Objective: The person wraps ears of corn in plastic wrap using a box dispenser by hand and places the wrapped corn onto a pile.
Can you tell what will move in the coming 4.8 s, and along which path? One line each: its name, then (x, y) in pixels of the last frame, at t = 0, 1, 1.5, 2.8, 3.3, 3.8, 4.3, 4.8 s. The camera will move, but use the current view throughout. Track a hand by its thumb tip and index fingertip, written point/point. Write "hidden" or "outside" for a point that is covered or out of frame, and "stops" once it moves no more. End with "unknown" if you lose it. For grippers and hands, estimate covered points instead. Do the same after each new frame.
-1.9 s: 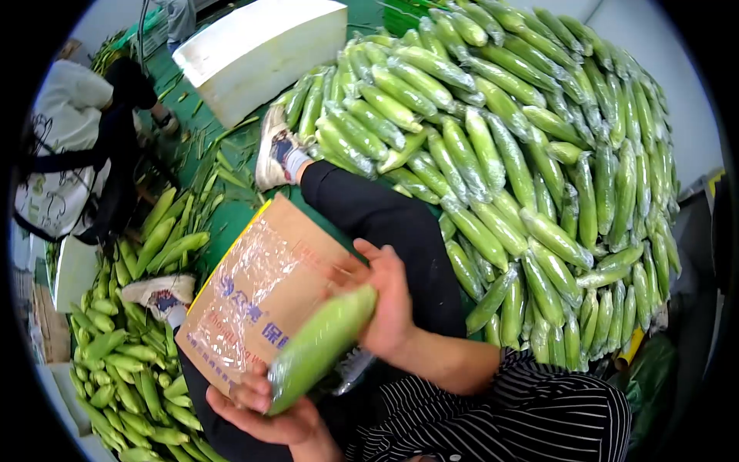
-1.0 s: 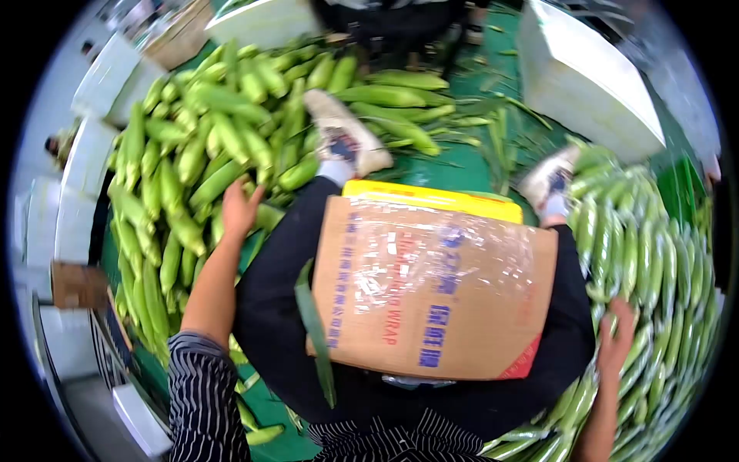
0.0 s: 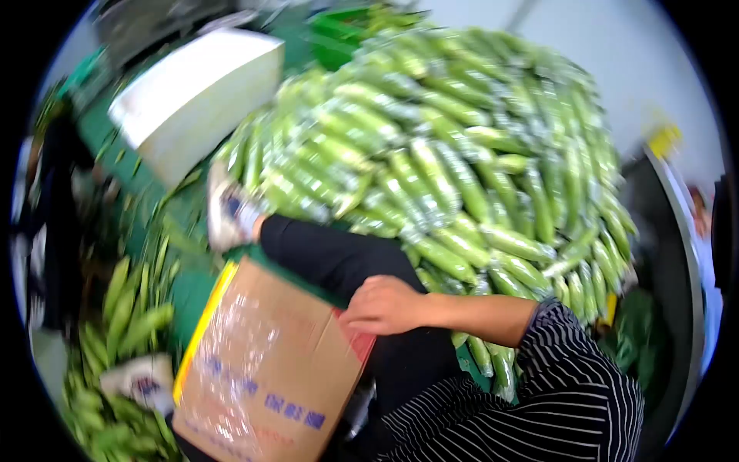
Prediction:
green ear of corn: hidden (223, 386) (291, 405) (394, 457) (393, 284) hidden hidden hidden
left hand: (136, 461)/(135, 455) (243, 442)/(216, 435) (295, 418)/(263, 408) outside/(372, 447) (403, 365)/(343, 360) outside (180, 450)/(173, 438) unknown
right hand: (354, 328)/(347, 320) (252, 365)/(220, 352) (305, 410)/(276, 389) (415, 456)/(369, 448) (409, 306)/(392, 257) (362, 224)/(356, 210) (421, 232)/(415, 224) (286, 345)/(268, 344)

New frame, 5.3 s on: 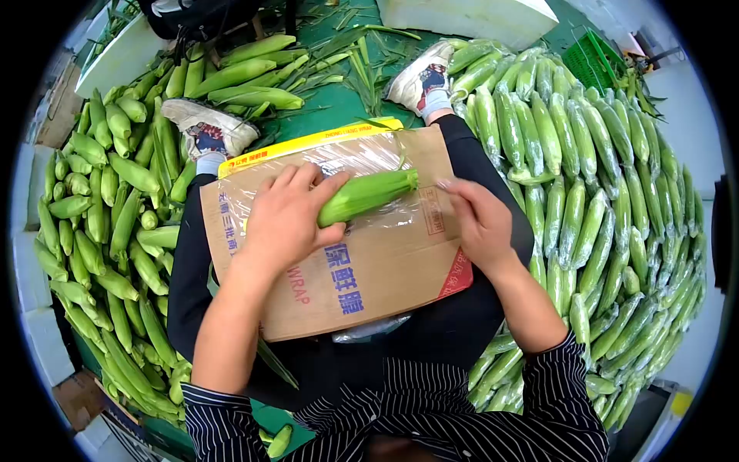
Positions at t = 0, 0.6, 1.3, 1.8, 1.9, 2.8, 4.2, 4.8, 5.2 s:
green ear of corn: (352, 199) (315, 254) (361, 268) (362, 258) (363, 255) (320, 209) (392, 402) (555, 258) hidden
left hand: (337, 229)/(342, 179) (229, 294)/(229, 281) (330, 276)/(302, 252) (335, 270)/(313, 253) (333, 263)/(311, 248) (298, 153)/(281, 141) (362, 416)/(368, 384) (408, 365)/(410, 340) (177, 250)/(182, 231)
right hand: (442, 203)/(445, 184) (367, 271)/(359, 224) (464, 246)/(465, 240) (453, 86)/(457, 84) (449, 19)/(447, 2) (343, 244)/(337, 186) (409, 416)/(393, 376) (547, 261)/(552, 231) (538, 247)/(542, 225)

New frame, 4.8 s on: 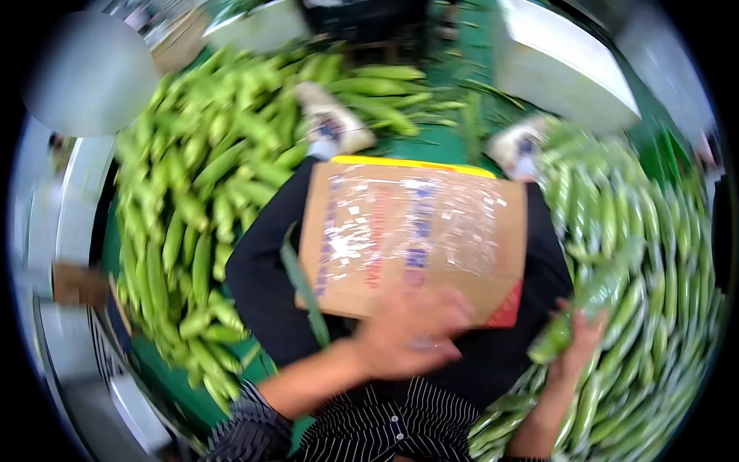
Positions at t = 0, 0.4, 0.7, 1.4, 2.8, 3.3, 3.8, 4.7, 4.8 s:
green ear of corn: hidden hidden hidden (443, 224) (400, 208) (411, 384) (451, 363) (594, 292) (595, 289)
left hand: (450, 349)/(463, 321) (263, 206)/(274, 193) (247, 199)/(248, 187) (442, 241)/(455, 201) (417, 223)/(433, 203) (381, 391)/(402, 369) (414, 349)/(403, 312) (451, 343)/(457, 330) (447, 342)/(453, 330)
right hand: (580, 311)/(589, 291) (574, 316)/(582, 296) (512, 311)/(520, 278) (513, 253)/(517, 246) (421, 240)/(435, 199) (407, 219)/(404, 183) (467, 398)/(470, 348) (566, 295)/(599, 276) (568, 293)/(598, 274)

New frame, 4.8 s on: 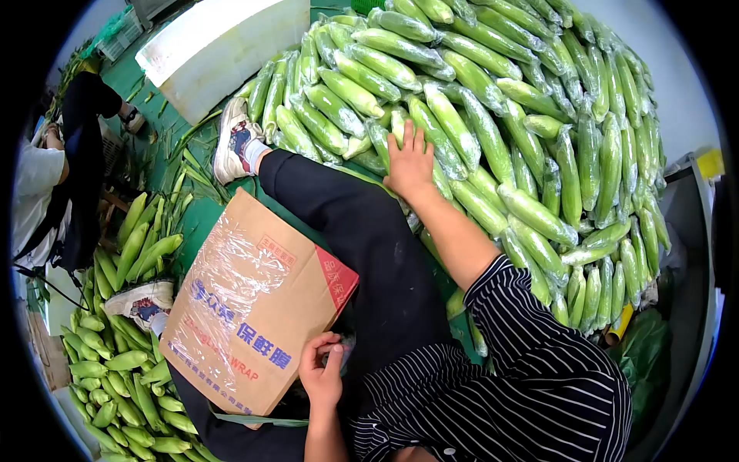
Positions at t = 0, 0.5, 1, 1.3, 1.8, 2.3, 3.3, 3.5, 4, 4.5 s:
green ear of corn: (405, 146) (412, 161) hidden hidden hidden hidden hidden hidden (400, 171) hidden
left hand: (336, 347)/(328, 336) (334, 348)/(327, 336) (344, 347)/(337, 330) (339, 342)/(336, 325) (340, 341)/(338, 323) (339, 345)/(335, 326) (328, 354)/(327, 343) (336, 353)/(330, 333) (331, 359)/(322, 341) (316, 383)/(309, 369)
right hand: (389, 178)/(392, 135) (393, 186)/(384, 156) (374, 181)/(369, 154) (264, 188)/(271, 177) (236, 192)/(246, 181) (294, 187)/(301, 188) (358, 189)/(366, 170) (357, 193)/(360, 168) (408, 198)/(415, 156) (378, 186)/(370, 170)

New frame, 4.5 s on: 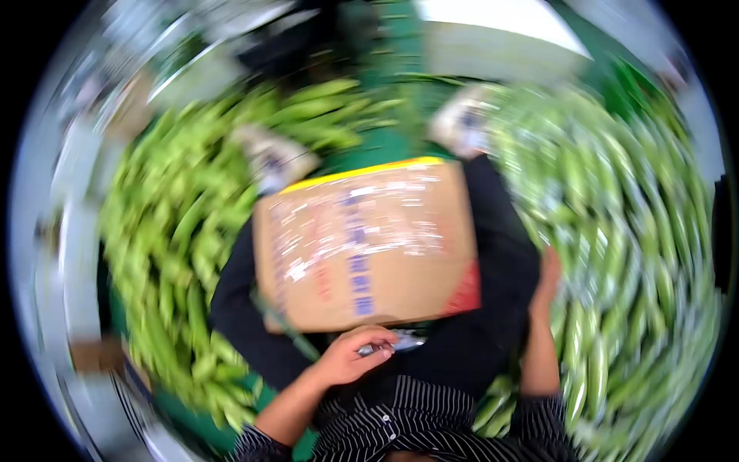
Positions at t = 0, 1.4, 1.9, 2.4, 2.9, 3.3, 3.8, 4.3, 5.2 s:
green ear of corn: hidden (374, 217) (350, 203) (347, 285) (370, 195) (375, 237) (388, 286) (376, 390) (566, 263)
left hand: (386, 354)/(393, 340) (380, 235)/(379, 199) (321, 258)/(308, 228) (337, 290)/(329, 275) (355, 223)/(364, 186) (359, 255)/(362, 220) (377, 310)/(386, 273) (367, 400)/(380, 371) (330, 312)/(333, 304)
right hand: (541, 264)/(547, 247) (462, 238)/(461, 234) (391, 218)/(382, 179) (374, 309)/(372, 269) (369, 208)/(369, 169) (361, 195)/(366, 192) (368, 217)/(358, 185) (392, 416)/(381, 377) (556, 285)/(577, 254)

